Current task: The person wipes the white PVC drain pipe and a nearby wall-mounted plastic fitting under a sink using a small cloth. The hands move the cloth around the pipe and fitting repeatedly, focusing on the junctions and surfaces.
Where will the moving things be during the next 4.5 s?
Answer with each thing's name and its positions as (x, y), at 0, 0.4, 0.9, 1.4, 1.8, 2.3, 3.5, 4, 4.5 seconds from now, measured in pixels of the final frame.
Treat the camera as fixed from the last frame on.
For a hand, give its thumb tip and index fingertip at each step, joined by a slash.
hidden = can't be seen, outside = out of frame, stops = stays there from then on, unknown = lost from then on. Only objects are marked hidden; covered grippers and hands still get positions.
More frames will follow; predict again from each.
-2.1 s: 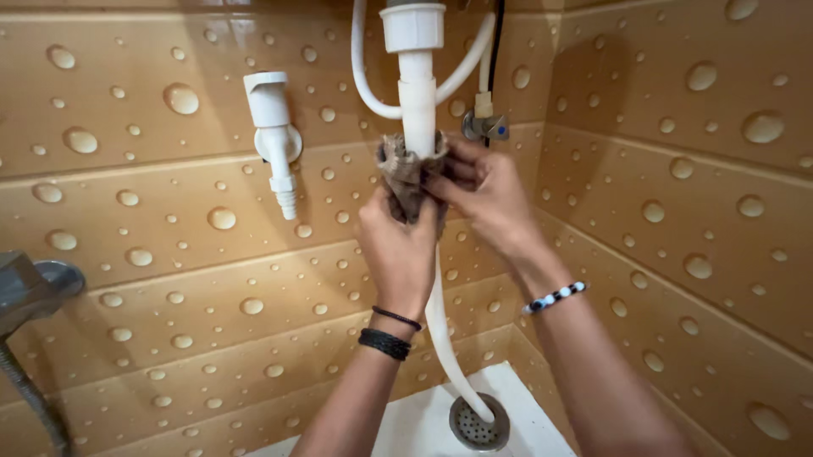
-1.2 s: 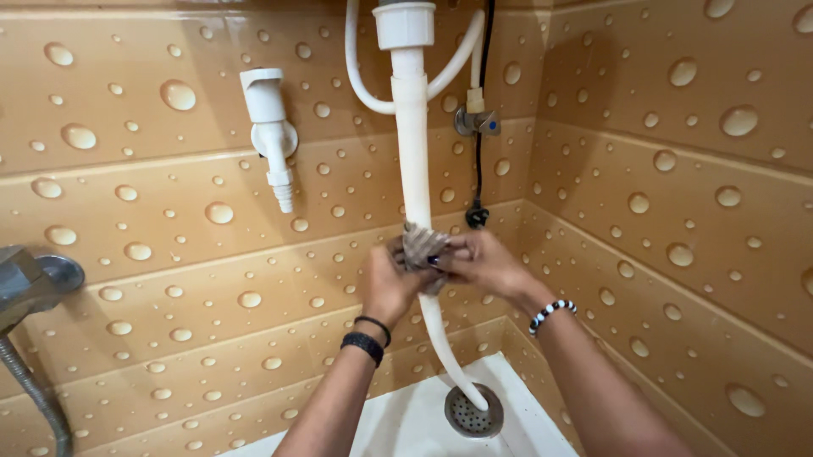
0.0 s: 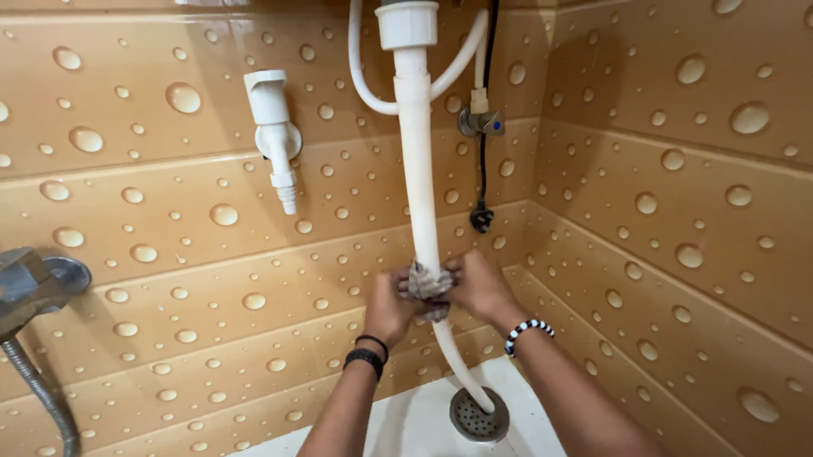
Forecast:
small grey-brown striped cloth: (428, 287) (418, 193) (414, 196) (420, 231) (409, 176) (403, 128) (400, 88) (407, 96) (407, 101)
left hand: (431, 302)/(430, 278) (423, 217)/(426, 187) (424, 217)/(423, 200) (421, 253)/(425, 233) (416, 196)/(417, 165) (408, 151)/(404, 122) (406, 94)/(396, 101) (405, 113)/(396, 113) (406, 109)/(397, 99)
right hand: (444, 295)/(441, 281) (438, 205)/(432, 185) (431, 209)/(430, 220) (428, 245)/(433, 245) (422, 189)/(421, 196) (419, 135)/(427, 146) (423, 72)/(413, 93) (432, 115)/(419, 127) (438, 107)/(424, 129)

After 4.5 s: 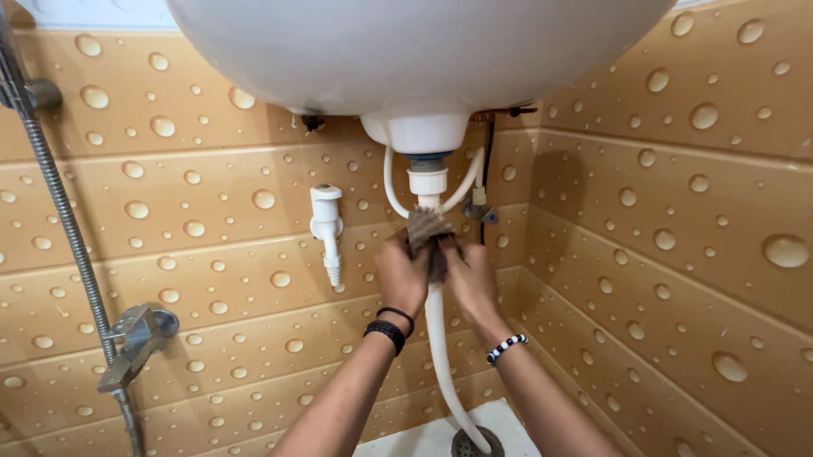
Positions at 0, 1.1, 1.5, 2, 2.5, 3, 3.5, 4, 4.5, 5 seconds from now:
small grey-brown striped cloth: (427, 232) (424, 230) (402, 207) (419, 159) (430, 169) (432, 167) (432, 168) (434, 190) (424, 186) (420, 187)
left hand: (426, 241)/(420, 231) (424, 242)/(401, 208) (393, 215)/(373, 202) (411, 175)/(404, 168) (411, 182)/(410, 177) (418, 178)/(411, 167) (422, 176)/(415, 170) (408, 205)/(409, 205) (418, 188)/(412, 184) (406, 189)/(401, 181)
right hand: (446, 238)/(437, 247) (442, 246)/(445, 234) (448, 210)/(454, 191) (431, 172)/(440, 152) (437, 178)/(451, 154) (439, 179)/(459, 149) (443, 181)/(458, 149) (445, 217)/(446, 186) (438, 195)/(441, 171) (427, 199)/(441, 166)

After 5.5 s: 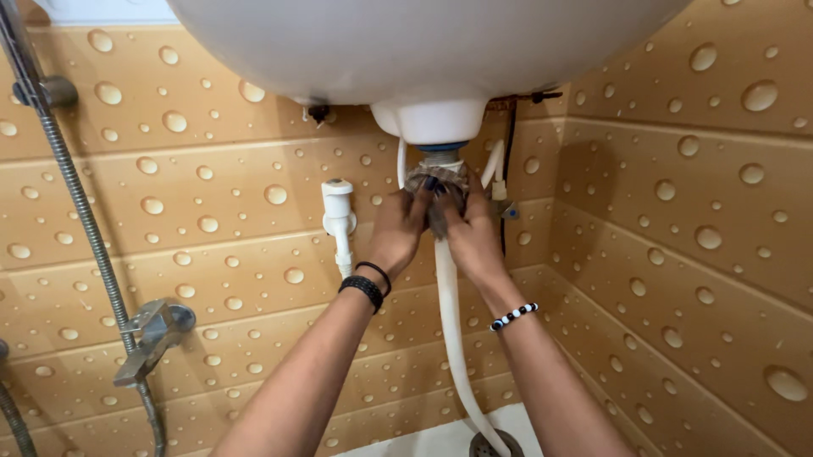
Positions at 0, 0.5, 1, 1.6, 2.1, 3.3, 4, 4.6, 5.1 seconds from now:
small grey-brown striped cloth: (436, 187) (436, 187) (445, 196) (436, 179) (440, 192) (444, 200) (442, 169) (445, 284) (438, 261)
left hand: (428, 187)/(430, 207) (429, 191)/(426, 192) (430, 201)/(422, 196) (435, 190)/(430, 187) (434, 201)/(420, 180) (448, 208)/(439, 195) (435, 182)/(436, 173) (442, 281)/(441, 292) (439, 258)/(445, 263)
right hand: (446, 194)/(461, 160) (449, 193)/(456, 165) (460, 206)/(467, 178) (444, 176)/(446, 166) (456, 198)/(467, 167) (453, 195)/(459, 181) (451, 186)/(454, 163) (454, 285)/(455, 270) (452, 268)/(451, 260)

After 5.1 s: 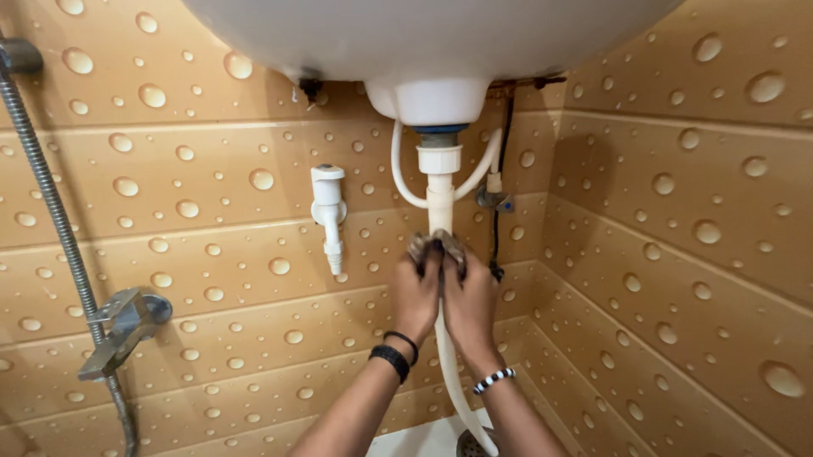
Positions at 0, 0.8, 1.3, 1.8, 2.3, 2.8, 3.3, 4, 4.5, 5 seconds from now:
small grey-brown striped cloth: (436, 249) (449, 245) (447, 324) (445, 304) (452, 327) (449, 323) (461, 378) (456, 373) (462, 368) (452, 324)
left hand: (436, 246)/(442, 252) (446, 252)/(444, 249) (444, 328)/(445, 320) (435, 315)/(435, 306) (454, 332)/(453, 322) (452, 332)/(451, 321) (464, 383)/(461, 370) (457, 379)/(457, 365) (457, 372)/(456, 346) (446, 334)/(446, 313)
right hand: (450, 256)/(449, 249) (464, 253)/(460, 244) (465, 327)/(461, 308) (460, 308)/(463, 290) (465, 327)/(454, 319) (460, 342)/(460, 328) (467, 388)/(463, 373) (458, 388)/(458, 361) (468, 375)/(457, 359) (459, 337)/(452, 327)

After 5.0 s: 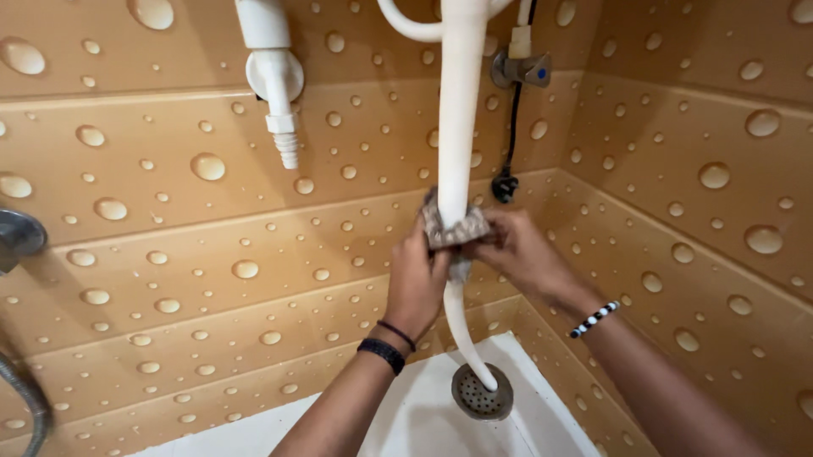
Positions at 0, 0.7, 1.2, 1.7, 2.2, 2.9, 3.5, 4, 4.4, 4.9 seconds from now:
small grey-brown striped cloth: (453, 231) (447, 149) (446, 259) (323, 209) (199, 4) (244, 44) (218, 139) (258, 121) (265, 144) (258, 82)
left hand: (444, 244)/(444, 215) (441, 160)/(436, 133) (443, 270)/(445, 249) (281, 170)/(281, 190) (177, 39)/outside (227, 53)/outside (189, 143)/(172, 121) (248, 147)/(249, 119) (239, 165)/(233, 122) (242, 122)/(234, 82)
right hand: (463, 248)/(453, 236) (460, 166)/(455, 156) (456, 269)/(460, 268) (365, 175)/(354, 158) (214, 62)/(205, 49) (249, 105)/(241, 73) (273, 159)/(263, 134) (264, 124)/(268, 82) (277, 167)/(263, 131) (256, 115)/(217, 40)

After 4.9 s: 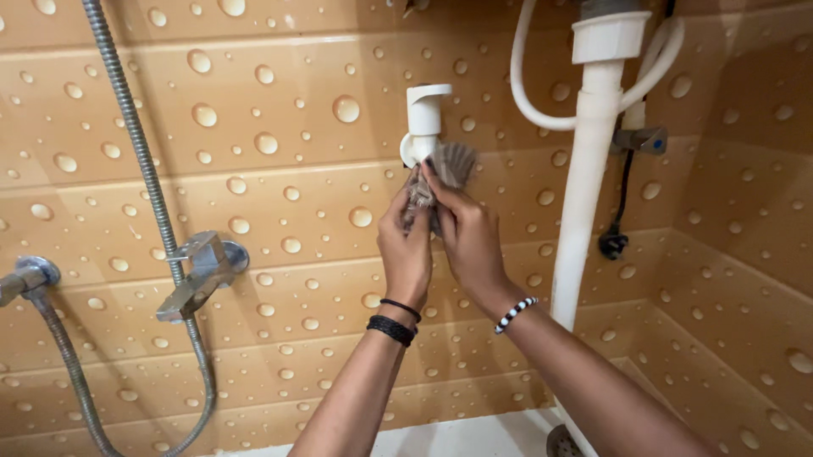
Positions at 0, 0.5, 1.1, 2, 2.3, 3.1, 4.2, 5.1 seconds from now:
small grey-brown striped cloth: (440, 180) (424, 231) (426, 219) (439, 262) (410, 194) (427, 281) (412, 246) (427, 234)
left hand: (421, 206)/(416, 177) (421, 239)/(400, 214) (433, 244)/(434, 225) (419, 263)/(419, 246) (378, 193)/(375, 164) (383, 277)/(384, 273) (371, 242)/(359, 220) (398, 223)/(396, 206)
right hand: (438, 204)/(426, 158) (465, 236)/(445, 200) (439, 222)/(437, 179) (449, 266)/(457, 227) (450, 200)/(464, 146) (457, 263)/(448, 234) (454, 247)/(450, 236) (444, 230)/(437, 218)

